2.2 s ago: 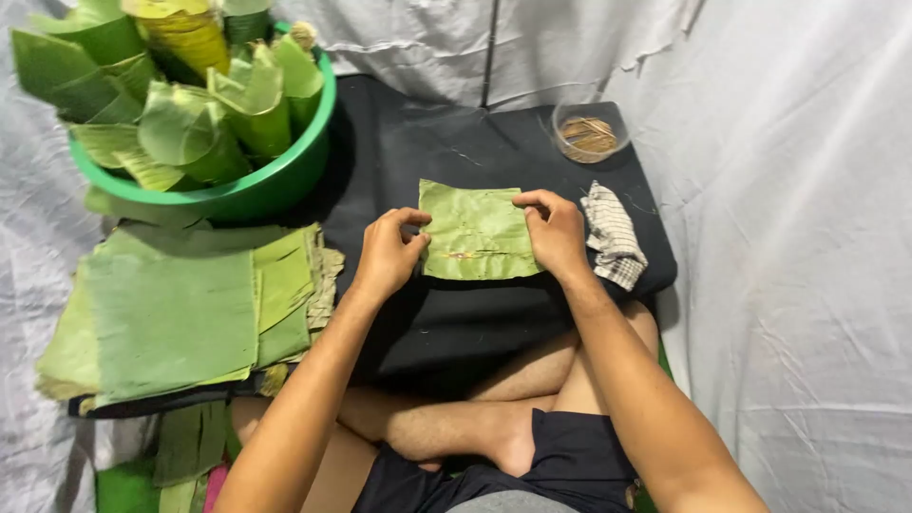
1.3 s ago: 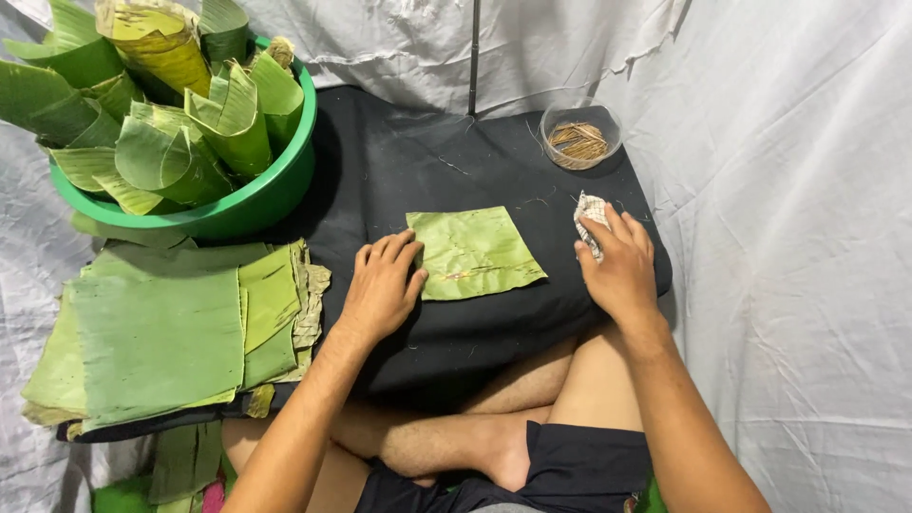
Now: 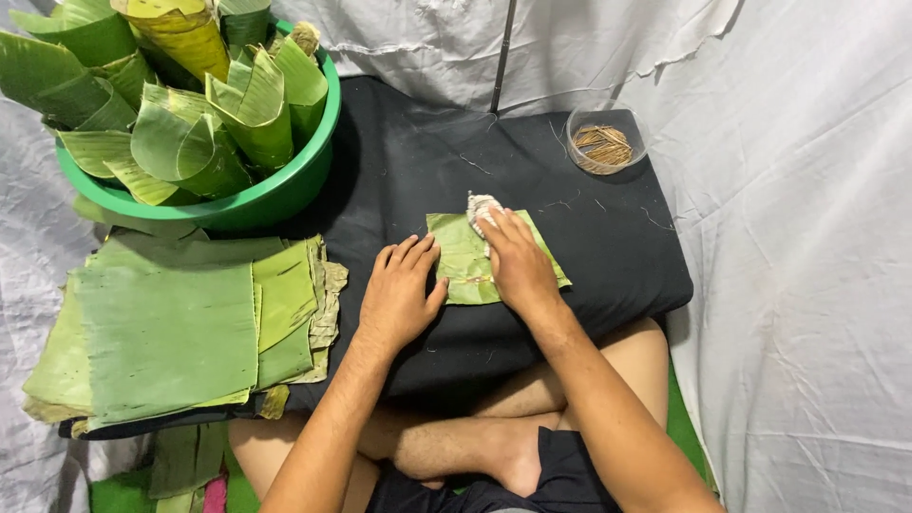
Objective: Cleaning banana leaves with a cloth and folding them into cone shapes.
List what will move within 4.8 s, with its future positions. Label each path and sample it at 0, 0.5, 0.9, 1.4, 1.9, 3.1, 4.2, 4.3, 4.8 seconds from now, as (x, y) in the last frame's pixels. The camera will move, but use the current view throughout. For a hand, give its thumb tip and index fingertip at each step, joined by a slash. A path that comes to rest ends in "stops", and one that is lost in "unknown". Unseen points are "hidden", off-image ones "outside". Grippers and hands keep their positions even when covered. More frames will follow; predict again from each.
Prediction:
white checkered cloth: (483, 217) (551, 205) (439, 225) (472, 239) (529, 232) (486, 249) (450, 272) (463, 265) (527, 255)
left hand: (444, 281)/(435, 248) (445, 283)/(436, 248) (444, 283)/(433, 250) (442, 287)/(433, 248) (442, 287)/(432, 247) (440, 291)/(431, 246) (439, 299)/(432, 250) stops
right hand: (495, 247)/(478, 224) (558, 232)/(545, 210) (457, 262)/(434, 232) (482, 273)/(468, 245) (538, 265)/(526, 236) (500, 281)/(485, 252) (469, 303)/(449, 270) (480, 301)/(462, 267) (541, 292)/(526, 261)

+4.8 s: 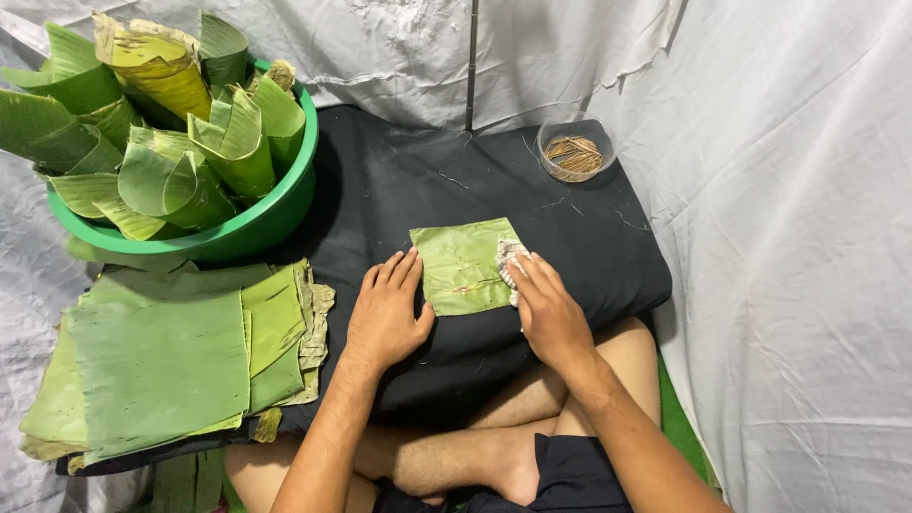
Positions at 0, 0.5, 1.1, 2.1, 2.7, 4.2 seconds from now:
white checkered cloth: (509, 262) (528, 236) (474, 287) (569, 241) (588, 249) (568, 246)
left hand: (428, 308)/(418, 259) (427, 309)/(418, 259) (427, 309)/(418, 258) (426, 311)/(418, 261) (411, 247)/(409, 232) (420, 292)/(422, 261)
right hand: (524, 296)/(508, 267) (537, 274)/(524, 241) (495, 321)/(468, 292) (577, 269)/(567, 244) (500, 234)/(495, 220) (570, 273)/(563, 247)

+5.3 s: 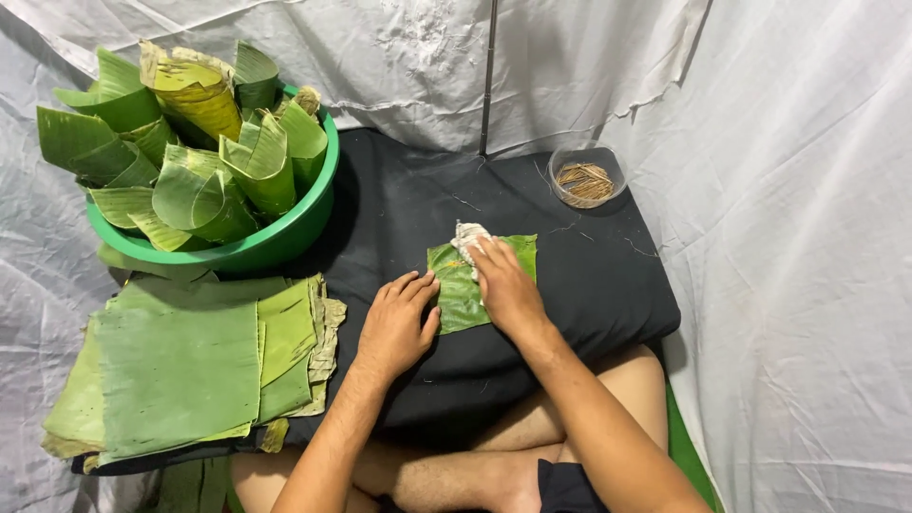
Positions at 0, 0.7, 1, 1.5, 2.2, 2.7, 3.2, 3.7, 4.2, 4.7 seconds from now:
white checkered cloth: (470, 242) (551, 228) (452, 246) (466, 263) (546, 252) (430, 269) (477, 270) (536, 268) (423, 307) (473, 296)
left hand: (437, 310)/(437, 285) (436, 314)/(436, 284) (438, 317)/(435, 292) (436, 321)/(434, 294) (437, 326)/(435, 294) (435, 322)/(432, 300) (434, 324)/(433, 299) (435, 324)/(433, 299) (433, 332)/(423, 313) (434, 333)/(430, 297)
right hand: (482, 273)/(469, 249) (559, 250)/(550, 230) (470, 277)/(451, 252) (481, 293)/(466, 270) (559, 276)/(548, 256) (452, 297)/(435, 274) (490, 306)/(477, 276) (548, 293)/(537, 267) (453, 334)/(432, 310) (494, 328)/(478, 303)

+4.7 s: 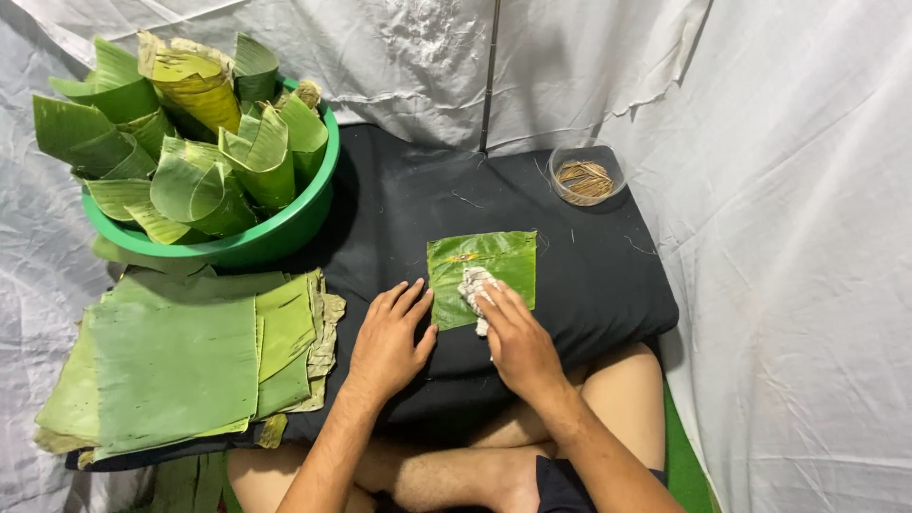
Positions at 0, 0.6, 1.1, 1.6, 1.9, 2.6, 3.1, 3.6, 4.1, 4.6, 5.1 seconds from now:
small green banana leaf piece: (482, 275) (482, 275) (482, 275) (482, 275) (483, 279) (478, 222) (474, 281) stops
white checkered cloth: (476, 291) (538, 274) (599, 237) (619, 282) (619, 282) (619, 282) (619, 282) (590, 247) (424, 246) (450, 245) (506, 232)
left hand: (432, 328)/(429, 293) (432, 328)/(429, 291) (431, 328)/(427, 291) (422, 275)/(415, 261) (428, 256)/(425, 245) (409, 225)/(413, 216) (416, 328)/(426, 325) (425, 318)/(420, 290) (427, 321)/(419, 291) stops
right hand: (493, 324)/(476, 299) (539, 306)/(524, 279) (582, 279)/(578, 251) (556, 242)/(551, 230) (522, 251)/(519, 234) (535, 204)/(530, 199) (537, 308)/(529, 302) (582, 279)/(572, 254) (444, 286)/(422, 260) (464, 281)/(444, 256) (515, 265)/(501, 241)

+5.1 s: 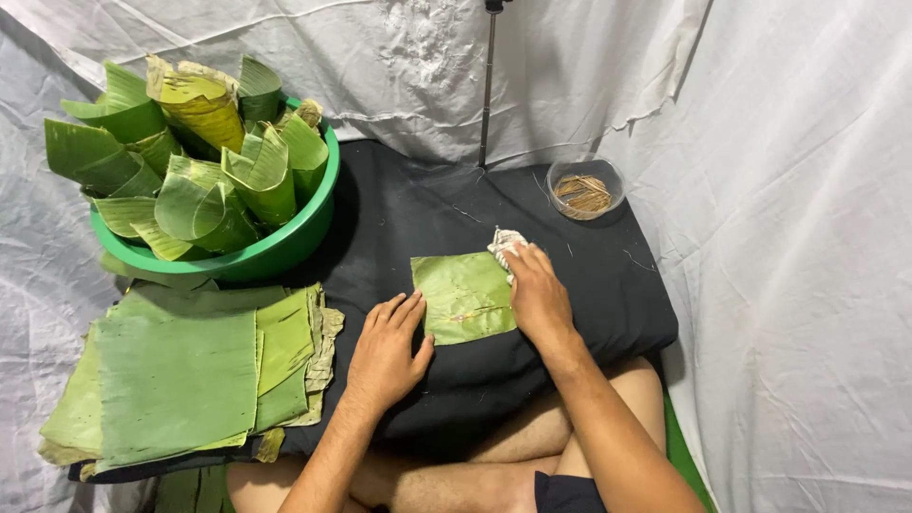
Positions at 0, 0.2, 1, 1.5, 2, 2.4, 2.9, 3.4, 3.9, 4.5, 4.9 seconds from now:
small green banana leaf piece: (469, 296) (469, 296) (469, 296) (469, 296) (469, 296) (487, 295) (484, 312) (484, 323) (490, 322) (467, 298) (471, 273)
white checkered cloth: (506, 248) (501, 240) (474, 285) (551, 269) (594, 272) (607, 293) stops
left hand: (431, 338)/(421, 302) (430, 338)/(421, 301) (429, 342)/(421, 303) (429, 343)/(420, 304) (432, 327)/(421, 302) (465, 262)/(461, 247) (452, 285)/(446, 284) (443, 315)/(440, 309) (451, 323)/(452, 313) (438, 300)/(452, 291) (441, 303)/(439, 278)
right hand: (518, 279)/(504, 254) (511, 279)/(499, 245) (487, 321)/(472, 292) (561, 304)/(549, 273) (592, 292)/(594, 266) (540, 300)/(543, 288) (538, 281)/(531, 268) (501, 261)/(507, 244) (486, 296)/(482, 288) (475, 302)/(471, 294) (516, 289)/(516, 247)

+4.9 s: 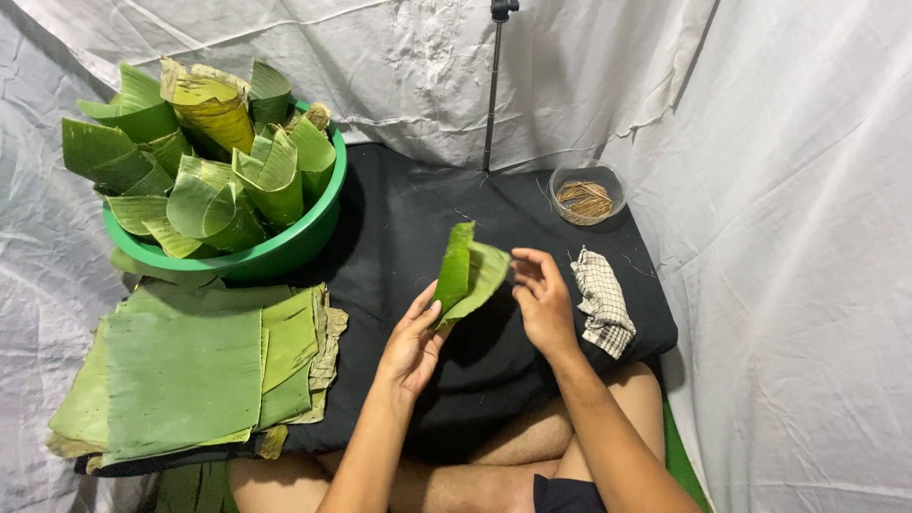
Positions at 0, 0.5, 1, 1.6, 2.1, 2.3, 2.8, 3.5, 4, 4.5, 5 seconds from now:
small green banana leaf piece: (469, 275) (477, 267) (476, 266) (462, 280) (457, 283) (461, 285) (483, 278) (538, 229) stops
left hand: (439, 304)/(438, 281) (466, 311)/(453, 291) (478, 318)/(463, 308) (437, 281)/(419, 270) (473, 304)/(453, 291) (474, 303)/(456, 291) (506, 308)/(482, 284) (559, 250)/(538, 240) stops
right hand: (513, 292)/(514, 251) (462, 309)/(477, 278) (478, 303)/(513, 257) (480, 304)/(485, 265) (467, 319)/(467, 268) (470, 323)/(471, 271) (504, 306)/(506, 270) (589, 240)/(588, 228) (581, 186)/(573, 185) (584, 199)/(576, 188) (591, 194)/(587, 178)

